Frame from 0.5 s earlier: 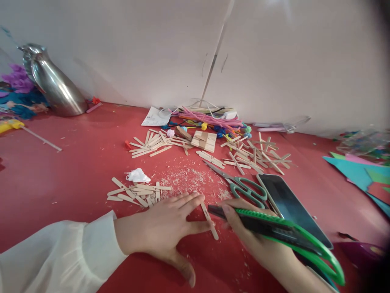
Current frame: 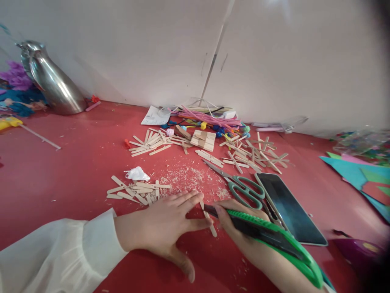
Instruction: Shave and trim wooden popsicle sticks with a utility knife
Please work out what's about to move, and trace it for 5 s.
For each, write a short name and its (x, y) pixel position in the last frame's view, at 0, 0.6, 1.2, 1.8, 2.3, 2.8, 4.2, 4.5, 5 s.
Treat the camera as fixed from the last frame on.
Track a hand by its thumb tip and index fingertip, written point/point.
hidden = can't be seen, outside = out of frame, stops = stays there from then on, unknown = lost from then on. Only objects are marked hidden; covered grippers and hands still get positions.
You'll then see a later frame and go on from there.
green and black utility knife: (263, 233) (233, 271) (267, 224) (258, 216) (262, 217) (269, 226) hidden (267, 225) (266, 226)
right hand: (218, 208)/(213, 215) (212, 237)/(201, 229) (221, 205)/(217, 213) (217, 202)/(215, 218) (225, 201)/(220, 207) (222, 204)/(220, 217) unknown

